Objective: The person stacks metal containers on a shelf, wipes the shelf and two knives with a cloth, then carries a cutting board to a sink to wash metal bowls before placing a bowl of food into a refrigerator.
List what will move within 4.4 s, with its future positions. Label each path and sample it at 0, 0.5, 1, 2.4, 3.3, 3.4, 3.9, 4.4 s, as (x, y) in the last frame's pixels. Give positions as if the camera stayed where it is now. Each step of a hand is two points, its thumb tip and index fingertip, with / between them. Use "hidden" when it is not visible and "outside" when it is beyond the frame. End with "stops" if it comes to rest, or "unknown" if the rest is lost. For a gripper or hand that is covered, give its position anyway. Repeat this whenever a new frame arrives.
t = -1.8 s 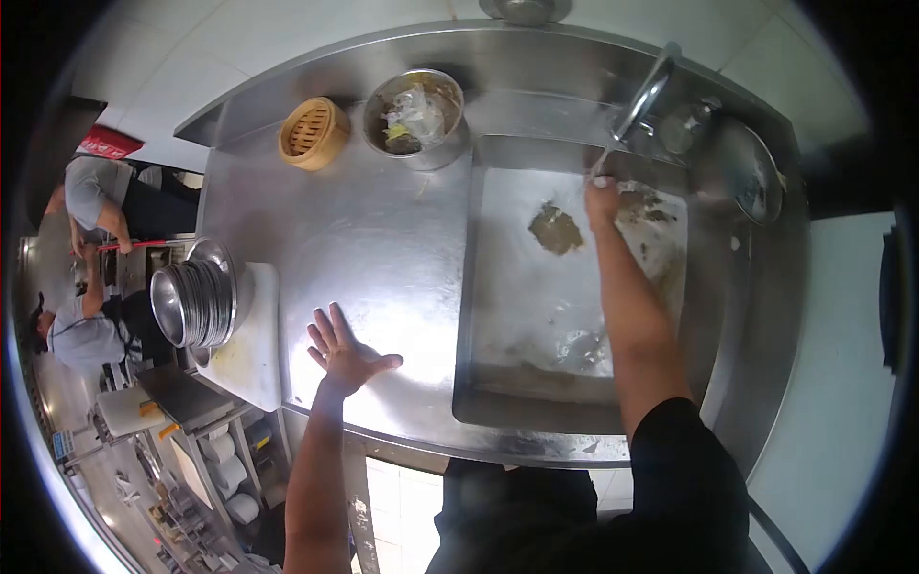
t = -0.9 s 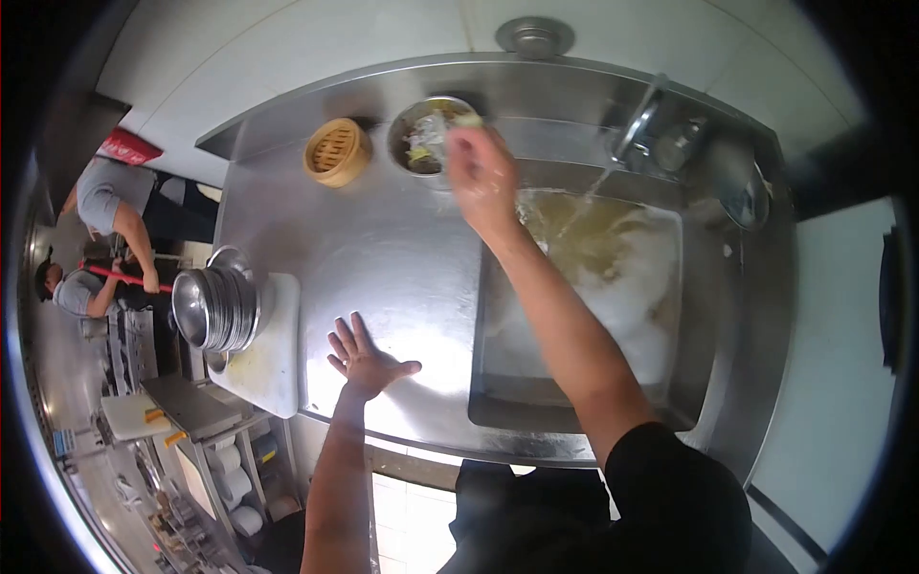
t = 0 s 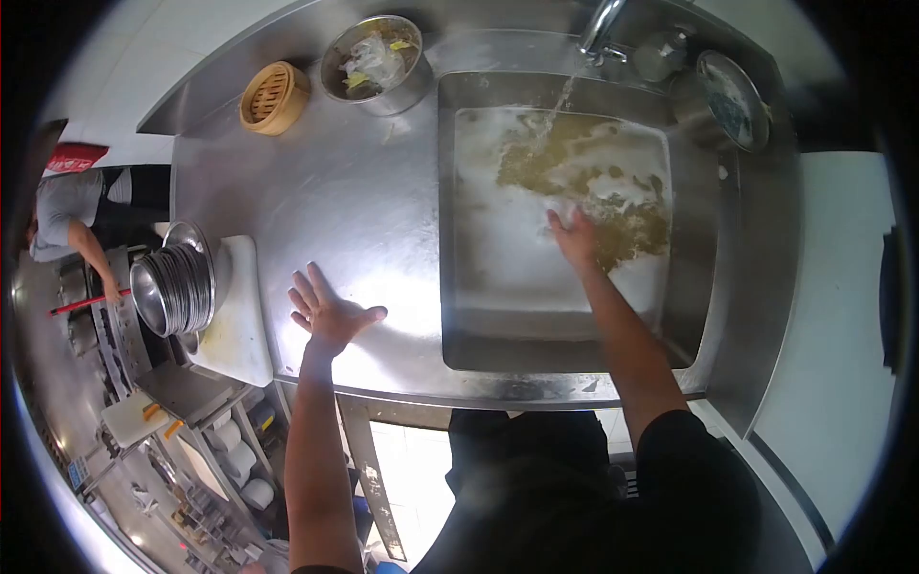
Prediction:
right hand: (547, 212)/(567, 204) (463, 319)/(466, 305) (473, 316)/(478, 320) (476, 275)/(474, 284) (559, 211)/(573, 199) (565, 232)/(582, 225) (507, 281)/(512, 273) (507, 241)/(511, 234)

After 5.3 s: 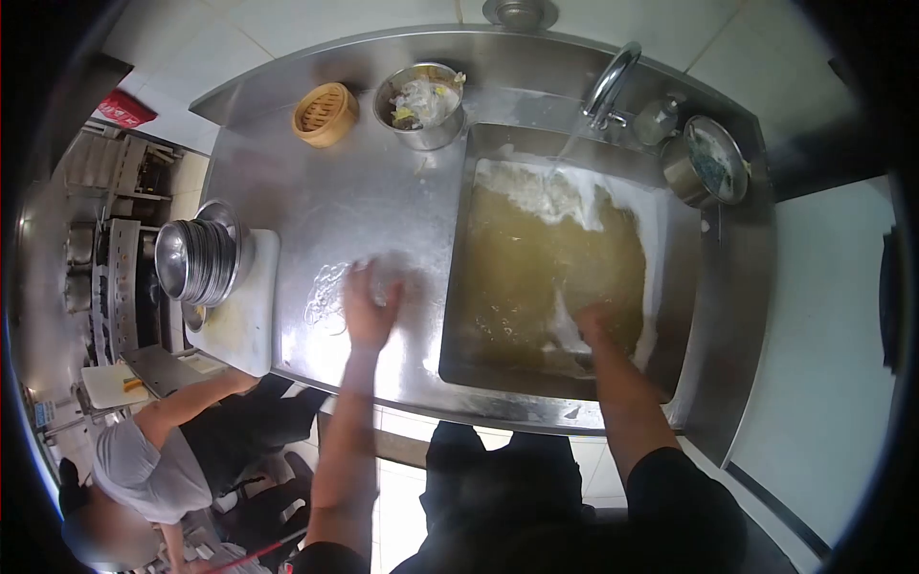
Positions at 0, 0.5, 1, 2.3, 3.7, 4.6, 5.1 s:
small steel bowl: (525, 262) (546, 255) (536, 185) (512, 211) (532, 164) (521, 269) (302, 254)
small steel bowl: hidden (547, 255) (539, 183) (616, 216) (535, 171) (522, 273) (286, 267)
chrome faucet handle: (617, 119) (617, 119) (617, 119) (617, 119) (617, 119) (609, 122) (594, 137)
left hand: (397, 284)/(374, 259) (524, 255)/(506, 252) (523, 206)/(516, 195) (490, 222)/(485, 201) (498, 190)/(506, 127) (501, 283)/(512, 271) (235, 311)/(215, 323)
right hand: (583, 311)/(589, 305) (577, 264)/(575, 239) (608, 178)/(617, 144) (641, 237)/(645, 220) (582, 172)/(578, 134) (611, 119)/(607, 125) (561, 236)/(567, 219)

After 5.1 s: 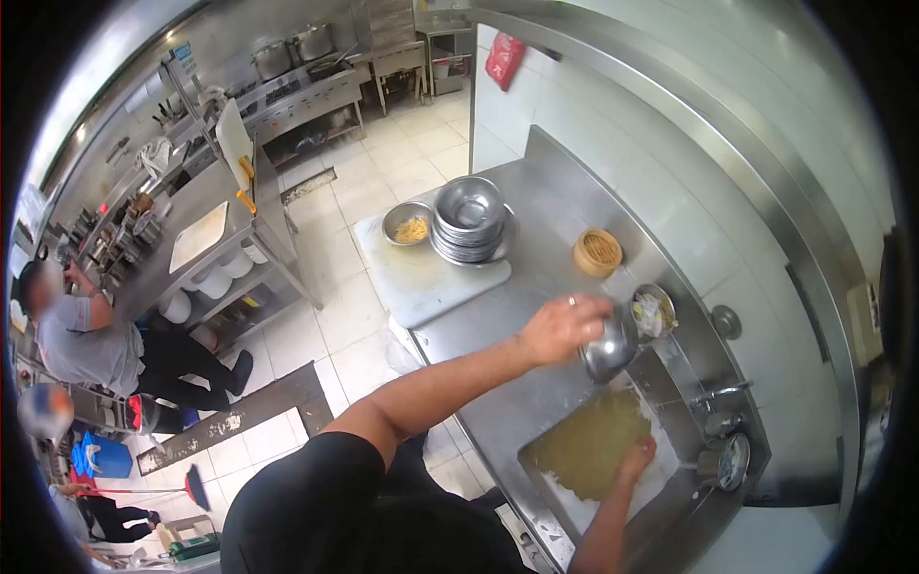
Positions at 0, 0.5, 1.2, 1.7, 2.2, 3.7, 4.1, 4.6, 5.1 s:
small steel bowl: (609, 342) (474, 204) (474, 204) hidden hidden hidden hidden hidden hidden
small steel bowl: (609, 342) (472, 202) stops
steel bowl of yellow shredded food: (408, 225) (408, 225) (409, 229) (357, 371) (387, 427) (330, 573) (379, 567) outside outside
left hand: (588, 331)/(590, 328) (446, 194)/(422, 201) (394, 236)/(384, 238) (335, 390)/(327, 394) (156, 572)/outside unknown
right hand: (640, 439)/(647, 434) (514, 250)/(524, 248) (509, 268)/(510, 271) (378, 371)/(378, 360) (390, 435)/(396, 426) outside/(337, 573) outside/(389, 567) outside outside

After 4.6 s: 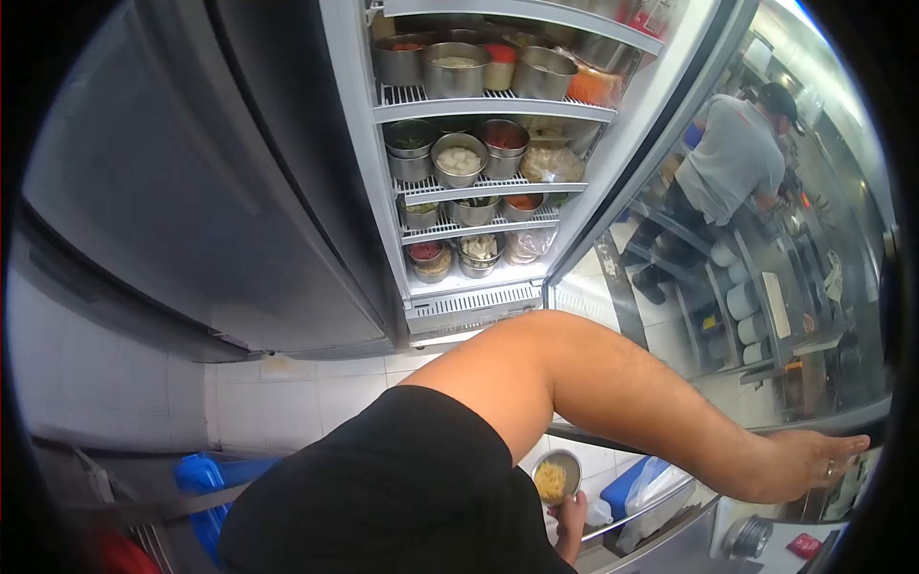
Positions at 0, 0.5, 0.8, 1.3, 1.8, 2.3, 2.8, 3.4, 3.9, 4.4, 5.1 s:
stack of steel bowls: (747, 538) (747, 538) (747, 538) (747, 538) (747, 538) (747, 538) (747, 538) (747, 538) (747, 538) (747, 538) (753, 520)
steel bowl of yellow shredded food: (554, 478) (513, 351) (530, 316) (485, 318) (451, 279) (430, 253) hidden hidden hidden hidden hidden
glass refrigerator door: (732, 265) (659, 282) (659, 282) (659, 282) (659, 282) (659, 282) (761, 237) (666, 243) (692, 238) stops
left hand: (785, 473)/(807, 467) (557, 383)/(579, 352) (343, 389)/(332, 380) (362, 400)/(357, 404) (338, 394)/(334, 398) (345, 424)/(344, 422) (479, 364)/(477, 356) (515, 430)/(507, 410) (557, 417)/(549, 411) (636, 368)/(626, 361) (597, 378)/(582, 379)
right hand: (564, 494)/(566, 490) (536, 375)/(544, 362) (542, 332)/(546, 328) (502, 322)/(508, 321) (461, 283)/(467, 286) (460, 347)/(462, 348) (603, 460)/(614, 444) (596, 468)/(589, 451) (707, 499)/(705, 498) (728, 553)/(722, 551) (730, 533)/(729, 526)

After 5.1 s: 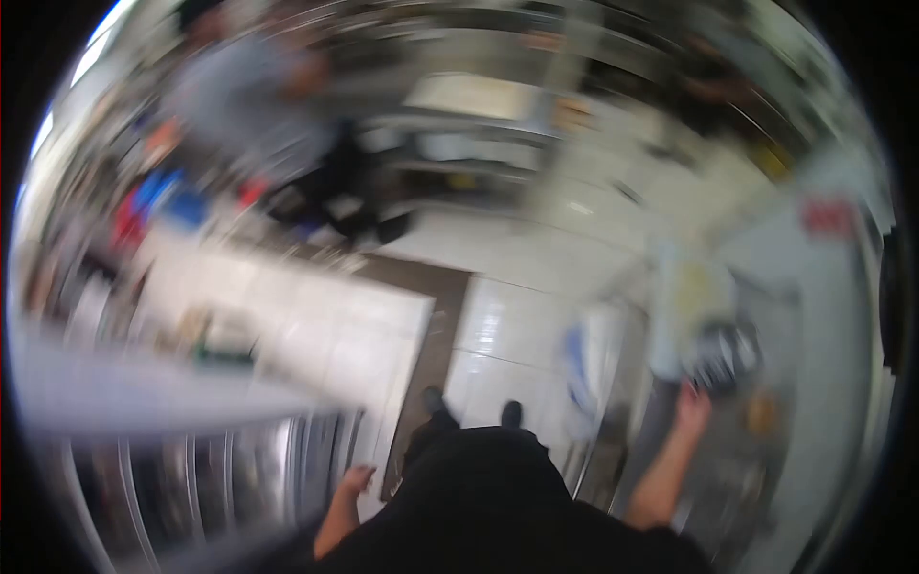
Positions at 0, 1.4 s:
stack of steel bowls: (721, 357) (270, 259)
left hand: (377, 468)/(374, 475) (70, 308)/(76, 252)
right hand: (705, 387)/(696, 378) (301, 267)/(301, 271)

